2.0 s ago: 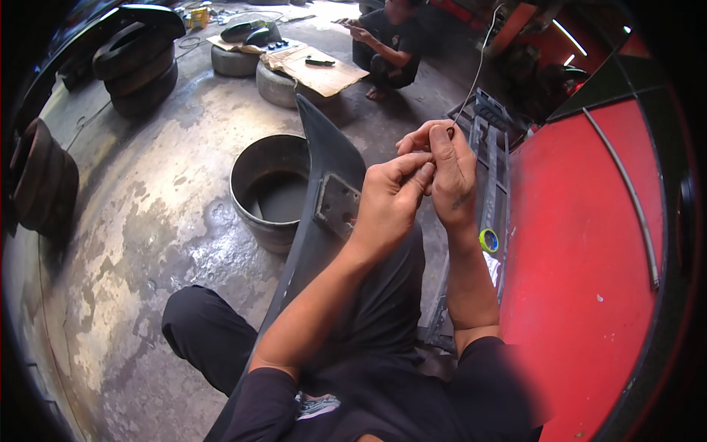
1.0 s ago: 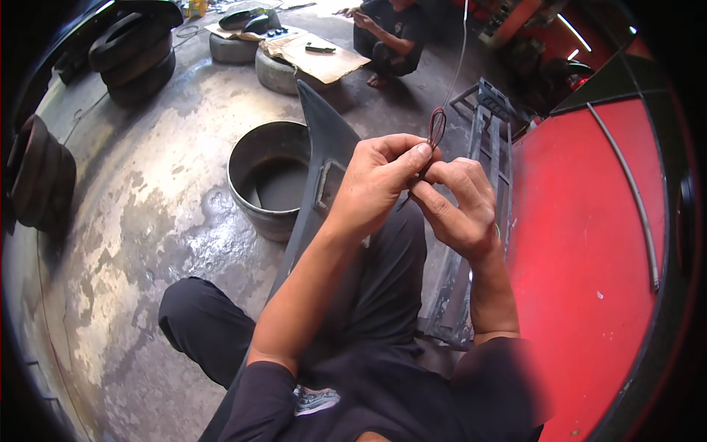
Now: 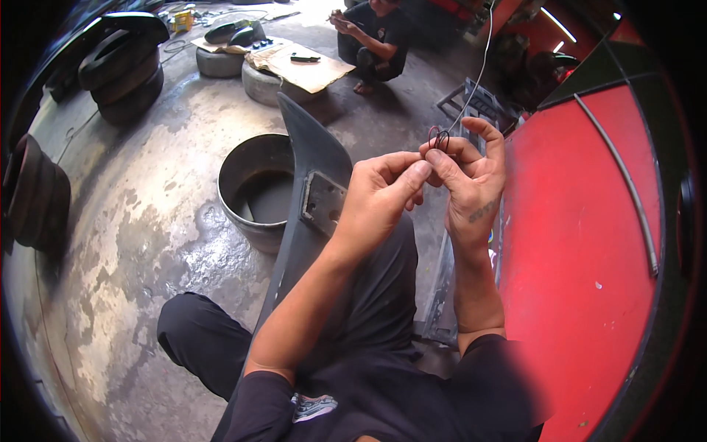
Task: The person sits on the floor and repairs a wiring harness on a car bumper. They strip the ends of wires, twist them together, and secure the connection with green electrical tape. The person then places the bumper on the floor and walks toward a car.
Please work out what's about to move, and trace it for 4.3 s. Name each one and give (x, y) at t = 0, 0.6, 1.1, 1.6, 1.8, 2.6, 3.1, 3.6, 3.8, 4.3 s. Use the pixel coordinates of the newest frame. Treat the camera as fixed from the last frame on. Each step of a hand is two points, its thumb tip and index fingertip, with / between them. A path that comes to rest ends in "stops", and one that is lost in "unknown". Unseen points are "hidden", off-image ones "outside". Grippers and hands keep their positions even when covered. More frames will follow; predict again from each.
red and black wire bundle with stiff guide wire: (437, 143) (437, 155) (369, 123) (320, 112) (328, 109) (320, 107) (333, 112) (340, 116) (347, 118) (364, 122)
left hand: (429, 165)/(439, 170) (429, 168)/(435, 171) (358, 129)/(375, 125) (308, 121)/(333, 118) (316, 121)/(340, 120) (315, 118)/(339, 119) (330, 118)/(350, 121) (337, 120)/(353, 124) (342, 125)/(358, 127) (361, 136)/(376, 140)
right hand: (433, 150)/(461, 122) (437, 144)/(426, 141) (390, 144)/(377, 141) (355, 207)/(344, 194) (343, 203)/(335, 185) (332, 206)/(318, 199) (338, 205)/(331, 199) (335, 207)/(333, 202) (342, 209)/(337, 200) (370, 135)/(341, 118)

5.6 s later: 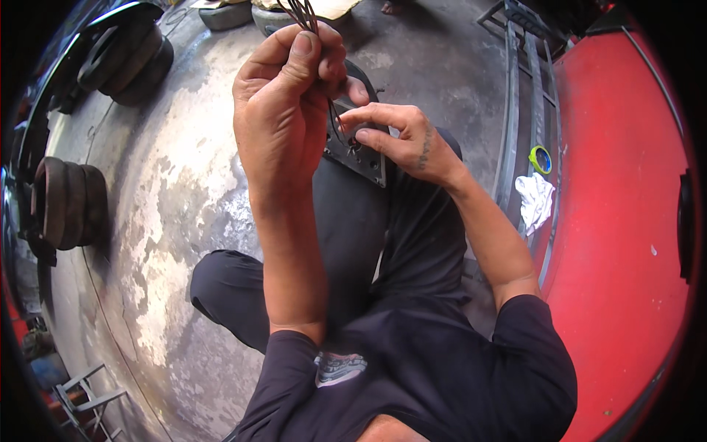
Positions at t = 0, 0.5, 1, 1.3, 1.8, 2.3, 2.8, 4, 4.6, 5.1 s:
yellow-green tape roll: (540, 160) (540, 160) (540, 160) (540, 160) (540, 160) (540, 160) hidden (541, 161) (540, 160) (435, 43)
red and black wire bundle with stiff guide wire: (308, 24) (304, 26) (298, 27) (303, 29) (329, 30) (317, 29) (357, 40) (351, 30) (370, 25) (385, 29)
left hand: (295, 38)/(335, 35) (290, 37)/(321, 33) (284, 36)/(315, 34) (291, 34)/(323, 37) (322, 38)/(350, 42) (317, 40)/(342, 46) (351, 50)/(378, 58) (347, 45)/(369, 45) (368, 38)/(386, 44) (378, 45)/(392, 46)
right hand: (363, 133)/(346, 122) (343, 143)/(335, 141) (340, 141)/(346, 133) (341, 136)/(348, 131) (351, 130)/(354, 126) (375, 75)/(353, 53) (349, 24)/(339, 32) (538, 137)/(537, 132) (542, 160)/(545, 159) (456, 82)/(459, 66)

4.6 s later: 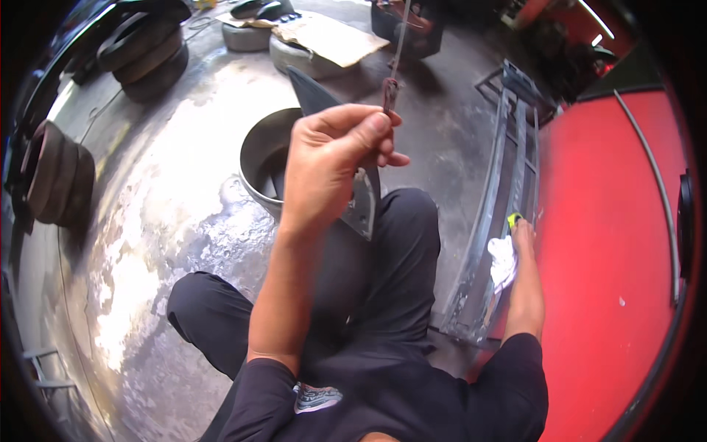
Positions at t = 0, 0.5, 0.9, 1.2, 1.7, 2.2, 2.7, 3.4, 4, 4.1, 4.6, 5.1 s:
yellow-green tape roll: (515, 222) (441, 127) (434, 112) (430, 110) (431, 111) (410, 99) (396, 87) (384, 122) (403, 167) (444, 171) (457, 132) (411, 76)
red and black wire bundle with stiff guide wire: (390, 99) (399, 104) (396, 102) (407, 103) (420, 106) (418, 108) (437, 121) (425, 116) (416, 112) (414, 110) (414, 114) (434, 129)
left hand: (387, 113)/(398, 118) (392, 119)/(401, 118) (391, 119)/(396, 116) (398, 124)/(405, 122) (404, 126)/(413, 129) (400, 122)/(411, 125) (422, 133)/(423, 143) (418, 144)/(427, 147) (400, 129)/(407, 133) (397, 124)/(408, 125) (400, 122)/(403, 124) (419, 140)/(425, 136)
right hand: (517, 222)/(519, 221) (448, 157)/(454, 143) (429, 135)/(436, 126) (419, 124)/(433, 119) (416, 123)/(431, 121) (427, 128)/(424, 110) (430, 123)/(416, 100) (375, 108)/(383, 83) (416, 196)/(386, 136) (428, 213)/(418, 157) (449, 147)/(449, 133) (419, 108)/(414, 96)

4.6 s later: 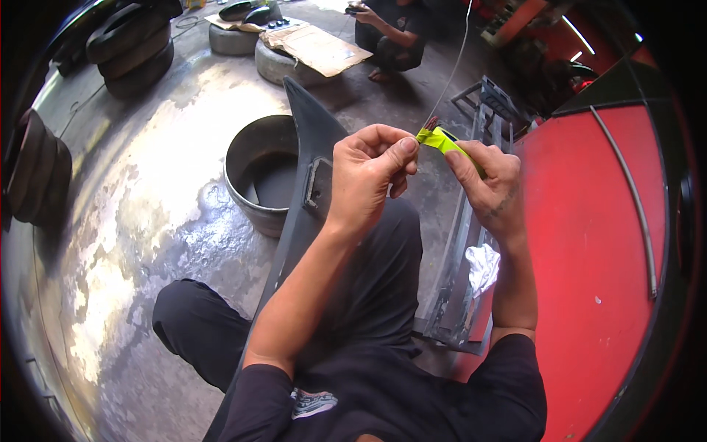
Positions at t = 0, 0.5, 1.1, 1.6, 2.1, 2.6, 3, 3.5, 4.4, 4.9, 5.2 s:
yellow-green tape roll: (455, 148) (419, 95) (396, 129) (377, 118) (458, 171) (423, 101) (400, 122) (389, 113) (442, 110) (426, 116) (465, 118)
red and black wire bundle with stiff guide wire: (426, 130) (442, 145) (441, 138) (438, 146) (422, 129) (438, 140) (444, 140) (439, 136) (431, 130) (435, 133) (424, 123)
left hand: (414, 137)/(414, 139) (430, 154)/(432, 151) (429, 148)/(430, 130) (430, 156)/(432, 145) (408, 141)/(413, 139) (427, 153)/(428, 145) (429, 153)/(432, 128) (421, 147)/(421, 140) (414, 141)/(420, 140) (422, 149)/(424, 146) (414, 137)/(416, 133)
right hand: (453, 162)/(452, 149) (427, 125)/(424, 113) (486, 124)/(472, 107) (374, 109)/(356, 87) (449, 212)/(450, 168) (440, 142)/(426, 119) (489, 134)/(474, 105) (419, 124)/(411, 94) (450, 139)/(444, 122) (455, 114)/(437, 115) (471, 123)/(470, 111)

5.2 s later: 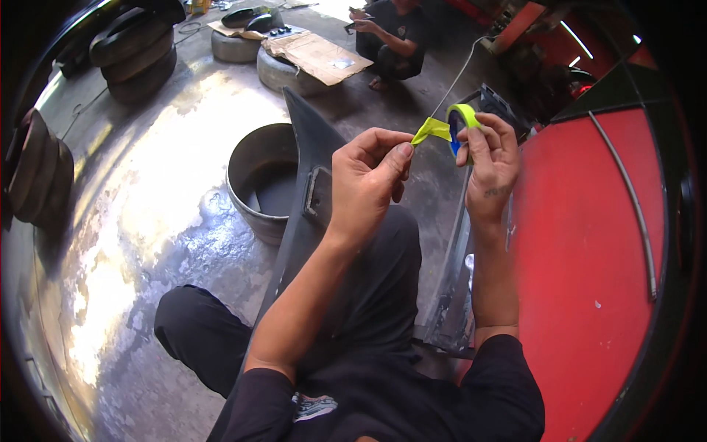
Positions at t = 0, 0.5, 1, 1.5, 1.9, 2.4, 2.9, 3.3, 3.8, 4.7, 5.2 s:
yellow-green tape roll: (463, 127) (442, 119) (405, 123) (418, 123) (418, 132) (511, 197) (505, 254) (489, 244) (488, 248) (488, 248) hidden
red and black wire bundle with stiff guide wire: (423, 133) (428, 140) (431, 150) (425, 147) (426, 152) (391, 115) (381, 102) (387, 102) (384, 109) (452, 120) (474, 126)
long dark grey car bumper panel: (286, 280) (286, 280) (286, 280) (286, 280) (286, 280) (286, 280) (286, 280) (286, 280) (286, 280) (278, 375) (261, 369)
left hand: (413, 147)/(415, 143) (418, 153)/(421, 150) (419, 154)/(423, 156) (399, 137)/(415, 150) (410, 154)/(416, 157) (376, 133)/(389, 119) (362, 129)/(376, 112) (369, 135)/(386, 112) (389, 129)/(383, 106) (185, 405)/(185, 407) (178, 363)/(189, 386)
right hand: (469, 131)/(468, 120) (436, 138)/(429, 130) (457, 141)/(431, 131) (441, 122)/(425, 123) (432, 134)/(417, 126) (502, 199)/(504, 181) (496, 260)/(500, 248) (488, 250)/(490, 241) (351, 188)/(343, 175) (411, 180)/(392, 173) (447, 143)/(434, 129)

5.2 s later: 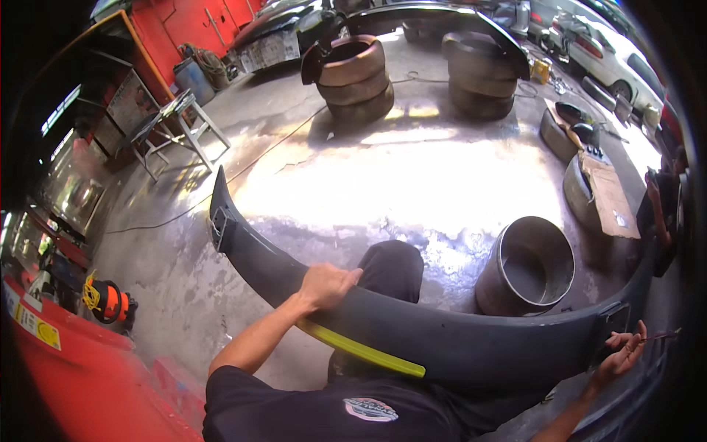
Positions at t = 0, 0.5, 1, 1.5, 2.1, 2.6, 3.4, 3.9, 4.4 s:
long dark grey car bumper panel: (403, 337) (439, 351) (438, 352) (427, 341) (423, 340) (421, 345) (333, 294) (433, 363) (472, 362)
left hand: (359, 274)/(339, 291) (432, 292)/(408, 306) (420, 287)/(413, 287) (352, 237)/(350, 225) outside outside (560, 307)/(628, 344) (452, 291)/(453, 270) (413, 304)/(392, 300)
right hand: (638, 336)/(641, 318) (644, 351)/(646, 340) (642, 339)/(641, 333) (641, 337)/(642, 327) (642, 333)/(640, 326) (641, 333)/(641, 325) (643, 330)/(643, 322) (644, 340)/(645, 332) (656, 344)/(653, 335)

